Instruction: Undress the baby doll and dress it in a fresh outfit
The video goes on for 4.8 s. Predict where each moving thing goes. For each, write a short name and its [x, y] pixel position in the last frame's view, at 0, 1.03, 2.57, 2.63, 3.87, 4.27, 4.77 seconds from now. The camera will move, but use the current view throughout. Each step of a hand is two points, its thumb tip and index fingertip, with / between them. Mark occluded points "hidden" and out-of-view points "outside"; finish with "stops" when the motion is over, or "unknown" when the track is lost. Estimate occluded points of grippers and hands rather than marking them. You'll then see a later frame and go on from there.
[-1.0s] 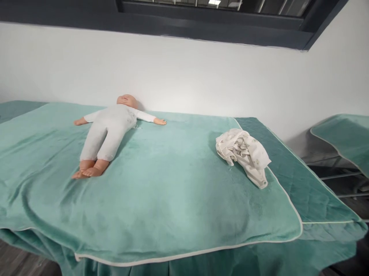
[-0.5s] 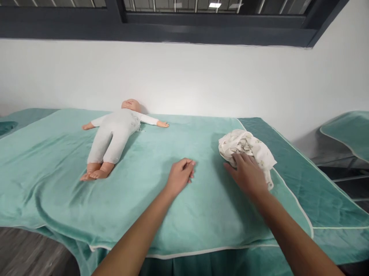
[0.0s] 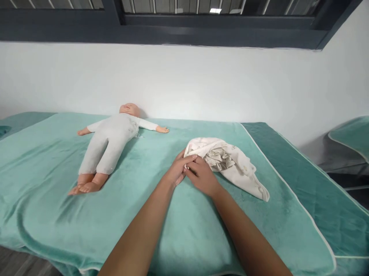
white baby wrap shirt: [208, 148] [188, 160] [189, 159] [189, 159] [172, 166] [173, 175] [179, 170]
crumpled patterned baby pants: [234, 167] [249, 144] hidden [287, 201] [289, 204] stops
left hand: [197, 153]/[198, 149] [157, 140]/[158, 141] [152, 146]/[147, 138] [152, 149]/[145, 139] [131, 136]/[116, 127] [109, 144]/[110, 133] [141, 144]/[139, 137]
right hand: [186, 166]/[186, 171] [241, 151]/[248, 150] unknown

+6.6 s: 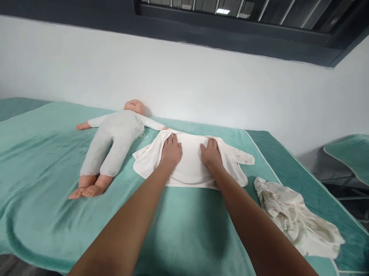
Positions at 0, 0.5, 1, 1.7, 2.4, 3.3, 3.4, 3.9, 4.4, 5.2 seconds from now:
white baby wrap shirt: [191, 159] [191, 161] [191, 161] [192, 162] [197, 166] [196, 163] [196, 164] [191, 166] [193, 162] [195, 166]
left hand: [180, 143]/[174, 133] [179, 144]/[173, 137] [180, 152]/[172, 143] [181, 159]/[176, 149] [181, 161]/[183, 154] [180, 160]/[183, 155] [180, 160]/[183, 154] [180, 160]/[183, 156] [155, 156]/[155, 149] [178, 167]/[184, 165]
right hand: [203, 143]/[210, 138] [201, 143]/[208, 139] [202, 145]/[208, 140] [202, 168]/[202, 160] [220, 177]/[223, 185] [247, 154]/[245, 148] [241, 153]/[239, 146] [196, 148]/[194, 141] [170, 150]/[175, 142] [175, 153]/[174, 141]

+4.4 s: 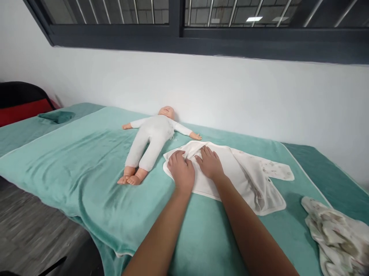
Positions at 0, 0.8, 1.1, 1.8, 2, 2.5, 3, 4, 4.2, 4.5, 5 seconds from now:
white baby wrap shirt: [222, 170] [225, 175] [225, 175] [229, 173] [229, 173] [228, 172] [226, 171] stops
left hand: [184, 159]/[185, 153] [209, 173]/[214, 171] [193, 168]/[196, 161] [176, 155]/[185, 146] [189, 159]/[194, 154] [204, 153]/[201, 154] [190, 143]/[187, 139] [181, 156]/[185, 147] [186, 157]/[190, 147] [189, 156]/[192, 148] [185, 155]/[180, 154]
right hand: [197, 155]/[201, 148] [202, 159]/[201, 147] [201, 159]/[200, 148] [201, 159]/[201, 148] [203, 159]/[202, 148] [204, 158]/[202, 148] [200, 157]/[201, 148] [202, 154]/[209, 147] [202, 154]/[208, 148] [205, 154]/[204, 148] [199, 154]/[195, 148]

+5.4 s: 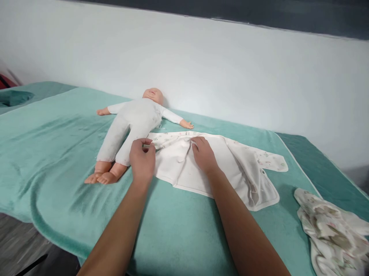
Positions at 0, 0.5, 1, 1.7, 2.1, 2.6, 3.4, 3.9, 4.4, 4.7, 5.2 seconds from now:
left hand: [153, 144]/[152, 141] [178, 152]/[177, 158] [178, 133]/[175, 135] [192, 178]/[194, 163] [178, 189]/[181, 187] [176, 190]/[179, 185] [173, 184]/[180, 181] [176, 183]/[179, 176] [174, 182]/[177, 179] stops
right hand: [195, 143]/[189, 138] [192, 142]/[189, 144] [188, 147]/[188, 144] [194, 144]/[194, 137] [195, 139]/[194, 134] [193, 144]/[196, 137] [192, 142]/[194, 133] [194, 142]/[194, 133] [193, 142]/[195, 134] [202, 147]/[206, 140] [217, 153]/[222, 145]

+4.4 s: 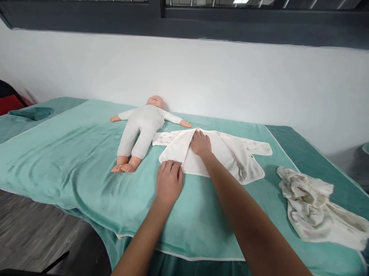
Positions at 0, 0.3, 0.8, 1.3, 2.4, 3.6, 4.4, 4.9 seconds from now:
left hand: [179, 167]/[182, 165] [179, 168]/[182, 166] [179, 168]/[182, 166] [179, 168]/[181, 166] [175, 174]/[179, 168] stops
right hand: [193, 137]/[194, 131] [200, 141]/[203, 135] [213, 145]/[217, 138] [215, 151]/[219, 144] [224, 181]/[226, 169] [215, 161]/[216, 154] [216, 156]/[216, 148] [212, 142]/[217, 135]

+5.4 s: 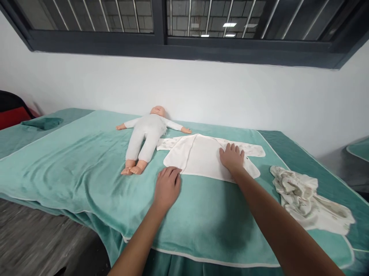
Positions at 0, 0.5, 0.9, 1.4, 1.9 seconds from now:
right hand: [221, 148]/[228, 143] [245, 153]/[245, 149] [242, 148]/[241, 145] [241, 152]/[242, 153] [246, 156]/[248, 157]

